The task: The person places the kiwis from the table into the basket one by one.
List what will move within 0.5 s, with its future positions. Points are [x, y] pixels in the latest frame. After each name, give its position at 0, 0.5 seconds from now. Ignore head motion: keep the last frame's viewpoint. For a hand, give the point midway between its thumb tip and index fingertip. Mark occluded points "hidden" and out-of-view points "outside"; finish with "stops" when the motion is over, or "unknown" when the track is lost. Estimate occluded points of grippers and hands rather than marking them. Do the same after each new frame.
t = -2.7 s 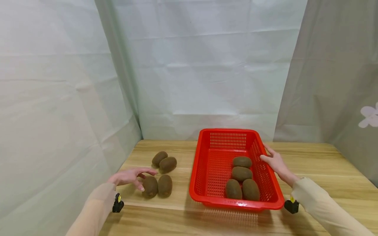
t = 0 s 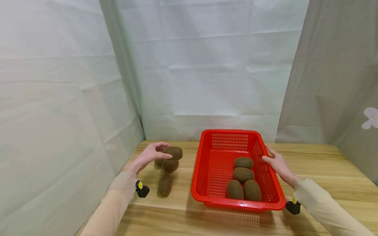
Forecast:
brown kiwi: [172, 153] [195, 142]
left hand: [164, 151] [188, 140]

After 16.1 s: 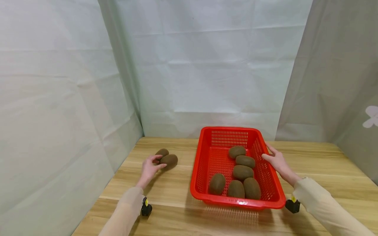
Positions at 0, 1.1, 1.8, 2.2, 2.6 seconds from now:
brown kiwi: [169, 161] [171, 163] [177, 146] [188, 142] [203, 146]
left hand: [157, 161] [162, 161] [166, 146] [177, 140] [192, 142]

